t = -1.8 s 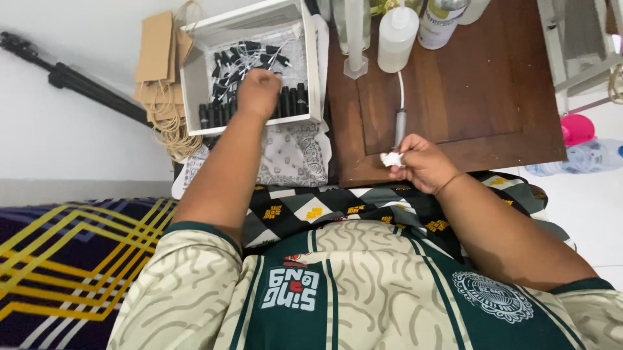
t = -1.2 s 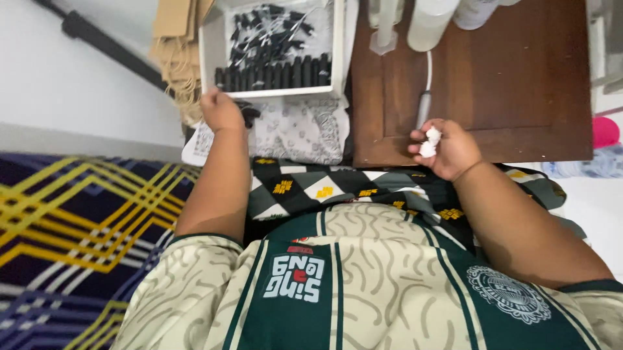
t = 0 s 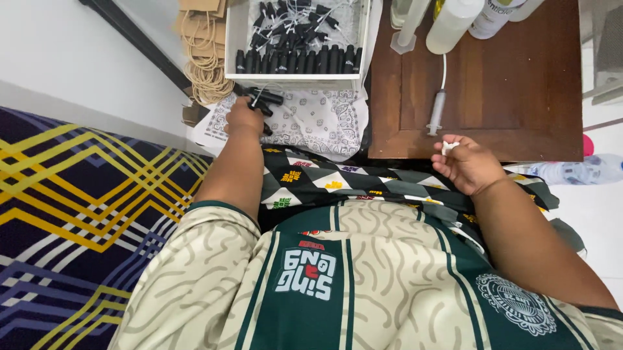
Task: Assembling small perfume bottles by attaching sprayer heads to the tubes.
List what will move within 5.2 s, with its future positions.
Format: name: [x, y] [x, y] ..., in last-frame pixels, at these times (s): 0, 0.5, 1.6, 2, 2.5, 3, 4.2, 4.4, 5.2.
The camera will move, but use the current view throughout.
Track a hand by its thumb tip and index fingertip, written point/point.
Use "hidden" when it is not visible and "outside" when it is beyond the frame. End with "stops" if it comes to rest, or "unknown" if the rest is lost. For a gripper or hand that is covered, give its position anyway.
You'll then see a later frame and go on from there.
crumpled white tissue: [450, 147] [441, 146] [407, 186] [420, 175] [428, 174] hidden hidden hidden [481, 127]
black sprayer head with dip tube: [252, 104] [281, 113] [376, 184] [363, 169] [397, 166] [393, 185] [335, 120] [303, 120] [276, 121]
left hand: [256, 109]/[249, 102] [289, 121]/[286, 114] [385, 177]/[391, 182] [368, 161]/[379, 166] [395, 178]/[394, 163] [397, 194]/[392, 181] [333, 127]/[344, 116] [289, 111]/[311, 116] [264, 111]/[280, 117]
right hand: [443, 152]/[446, 137] [439, 153]/[435, 133] [403, 185]/[403, 179] [419, 174]/[422, 170] [416, 173]/[413, 176] [394, 177]/[395, 193] [456, 144]/[461, 148] [457, 143]/[466, 151] [487, 133]/[478, 122]

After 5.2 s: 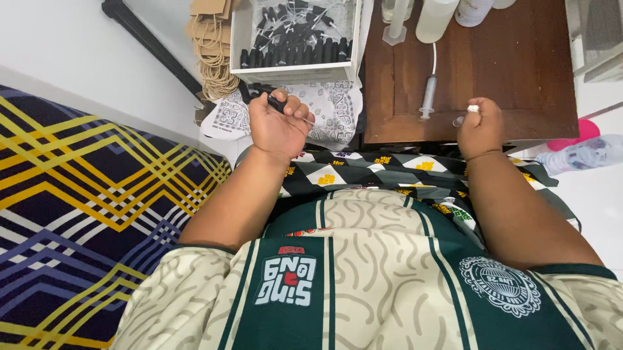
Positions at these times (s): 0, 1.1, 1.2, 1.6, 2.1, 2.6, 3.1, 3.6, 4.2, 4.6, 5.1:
crumpled white tissue: [473, 108] [399, 138] [387, 151] [391, 153] [391, 163] [449, 123] [444, 135] [435, 121] [400, 141] [397, 152] [396, 160]
black sprayer head with dip tube: [276, 104] [355, 127] [370, 138] [373, 142] [345, 109] [296, 69] [286, 52] hidden hidden hidden hidden
small clear plastic cap: [458, 122] [458, 122] [458, 122] [458, 122] [458, 122] hidden hidden hidden hidden hidden [384, 155]
left hand: [265, 95]/[280, 100] [364, 132]/[368, 132] [381, 145]/[383, 136] [380, 148]/[382, 137] [348, 112]/[350, 104] [293, 67]/[290, 71] [292, 53]/[287, 54] [302, 51]/[294, 43] [386, 146]/[388, 143] [382, 144]/[382, 143] [380, 152]/[389, 147]
right hand: [479, 113]/[470, 104] [400, 146]/[398, 134] [384, 157]/[382, 145] [386, 157]/[385, 155] [390, 169]/[388, 165] [445, 127]/[449, 122] [439, 135]/[442, 135] [429, 126]/[434, 126] [399, 144]/[398, 135] [395, 152]/[395, 144] [394, 160]/[396, 150]

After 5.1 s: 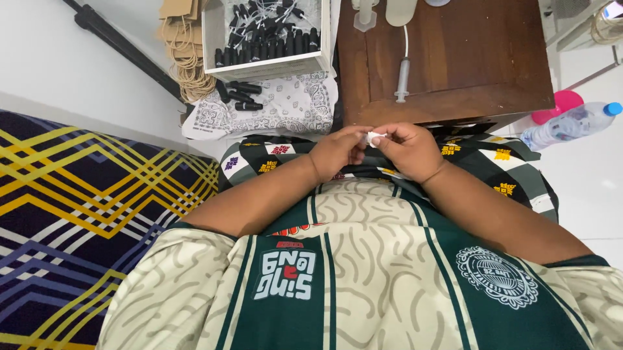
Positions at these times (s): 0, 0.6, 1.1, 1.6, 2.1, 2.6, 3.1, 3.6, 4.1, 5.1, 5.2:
crumpled white tissue: [374, 138] [377, 138] [372, 142] [365, 144] [371, 148] [371, 141] [372, 133] [371, 134] [367, 126] [370, 129] [373, 129]
small clear plastic cap: [367, 138] [370, 139] [364, 141] [360, 142] [363, 140] [365, 137] [368, 134] [364, 129] [340, 104] hidden hidden
left hand: [361, 134]/[370, 128] [366, 136]/[371, 138] [363, 137]/[366, 153] [358, 135]/[361, 152] [368, 140]/[367, 148] [371, 141]/[372, 136] [366, 136]/[370, 124] [366, 132]/[366, 112] [338, 101]/[340, 98] [259, 121]/[262, 110] [261, 121]/[266, 112]
right hand: [372, 138]/[373, 129] [374, 141]/[375, 132] [372, 144]/[372, 136] [367, 151]/[365, 139] [370, 151]/[372, 145] [376, 145]/[378, 137] [380, 135]/[381, 129] [376, 136]/[378, 133] [372, 127]/[372, 121] stops

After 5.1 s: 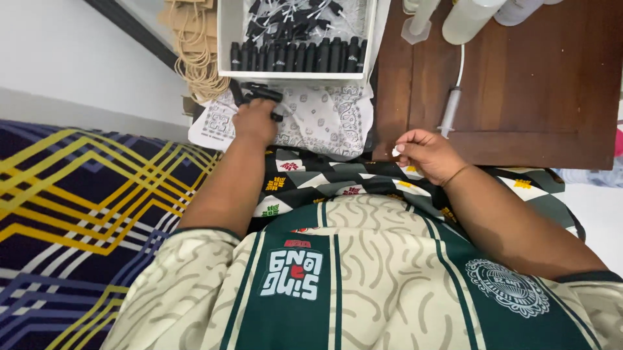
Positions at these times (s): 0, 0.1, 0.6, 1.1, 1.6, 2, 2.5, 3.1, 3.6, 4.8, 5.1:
crumpled white tissue: [396, 151] [399, 151] [416, 155] [416, 153] [403, 194] [411, 190] [416, 176] [397, 208] [410, 186] [424, 161] [420, 160]
black perfume bottle tube: [273, 116] [274, 116] [270, 117] [288, 134] [384, 170] [403, 194] [401, 197] [402, 183] [404, 189] [259, 65] [251, 47]
left hand: [271, 121]/[274, 107] [273, 120]/[278, 109] [263, 102]/[276, 91] [292, 116]/[286, 98] [369, 140]/[388, 131] [396, 172]/[404, 159] [396, 183]/[403, 158] [385, 165]/[395, 156] [392, 180]/[401, 165] [275, 74]/[264, 60] [253, 52]/[244, 44]
right hand: [397, 148]/[398, 142] [400, 147]/[401, 142] [416, 151]/[418, 147] [418, 148]/[420, 144] [406, 202]/[406, 186] [415, 195]/[417, 188] [416, 181]/[421, 168] [401, 209]/[399, 201] [410, 192]/[413, 184] [423, 168]/[424, 160] [421, 164]/[421, 162]

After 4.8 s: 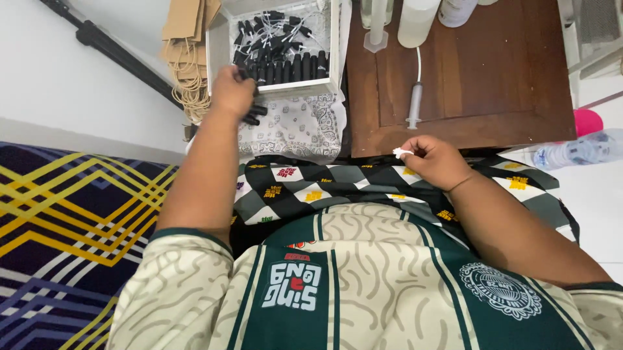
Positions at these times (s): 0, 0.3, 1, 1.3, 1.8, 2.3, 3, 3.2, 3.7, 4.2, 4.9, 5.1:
crumpled white tissue: [402, 153] [399, 153] [395, 149] [395, 150] [402, 153] [398, 149] [388, 173] [376, 189] [377, 183] [379, 176] [364, 183] [374, 161]
black perfume bottle tube: [239, 76] [237, 68] [224, 76] stops
black perfume bottle tube: [249, 120] [249, 120] [249, 120] [249, 120] [268, 116] [301, 113] [374, 179] [370, 167] [374, 161] [376, 165] [364, 163] [362, 174]
black perfume bottle tube: [256, 110] [256, 110] [256, 110] [256, 110] [273, 106] stops
left hand: [258, 87]/[248, 77] [241, 75]/[233, 70] [228, 79]/[218, 76] [248, 125]/[238, 114] [268, 128]/[257, 119] [311, 129]/[308, 135] [380, 191]/[380, 191] [367, 175]/[376, 178] [367, 167]/[369, 154] [365, 168]/[376, 161] [357, 162]/[365, 156] [363, 174]/[365, 157]
right hand: [402, 159]/[402, 152] [401, 156]/[400, 154] [396, 155]/[396, 149] [398, 156]/[396, 151] [402, 160]/[403, 154] [400, 157]/[401, 147] [387, 178]/[384, 168] [374, 192]/[373, 185] [375, 187]/[373, 180] [379, 179]/[376, 173] [365, 186]/[361, 180] [375, 164]/[375, 157]

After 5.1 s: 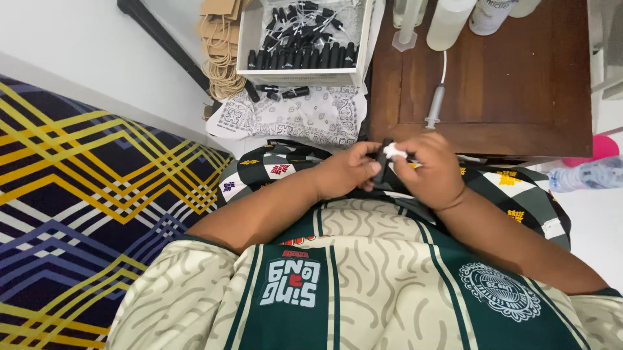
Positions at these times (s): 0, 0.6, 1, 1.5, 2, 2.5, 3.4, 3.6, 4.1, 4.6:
crumpled white tissue: [393, 152] [385, 157] [368, 172] [371, 157] [368, 158] [368, 156] [366, 167] [380, 153] [376, 160] [380, 163]
black perfume bottle tube: [382, 160] [372, 157] [367, 154] [359, 162] [359, 161] [363, 166] [362, 154] [370, 164] [369, 153] [372, 144]
left hand: [379, 166]/[382, 151] [374, 164]/[378, 146] [364, 158]/[368, 147] [362, 168]/[367, 155] [356, 160]/[362, 152] [357, 167]/[363, 159] [357, 154]/[363, 147] [364, 162]/[373, 156] [364, 155]/[372, 141] [368, 144]/[372, 131]
right hand: [394, 156]/[395, 148] [384, 159]/[383, 150] [369, 175]/[367, 169] [371, 159]/[370, 151] [367, 161]/[366, 153] [367, 158]/[366, 151] [365, 168]/[364, 162] [380, 153]/[377, 146] [376, 161]/[375, 154] [378, 164]/[377, 159]

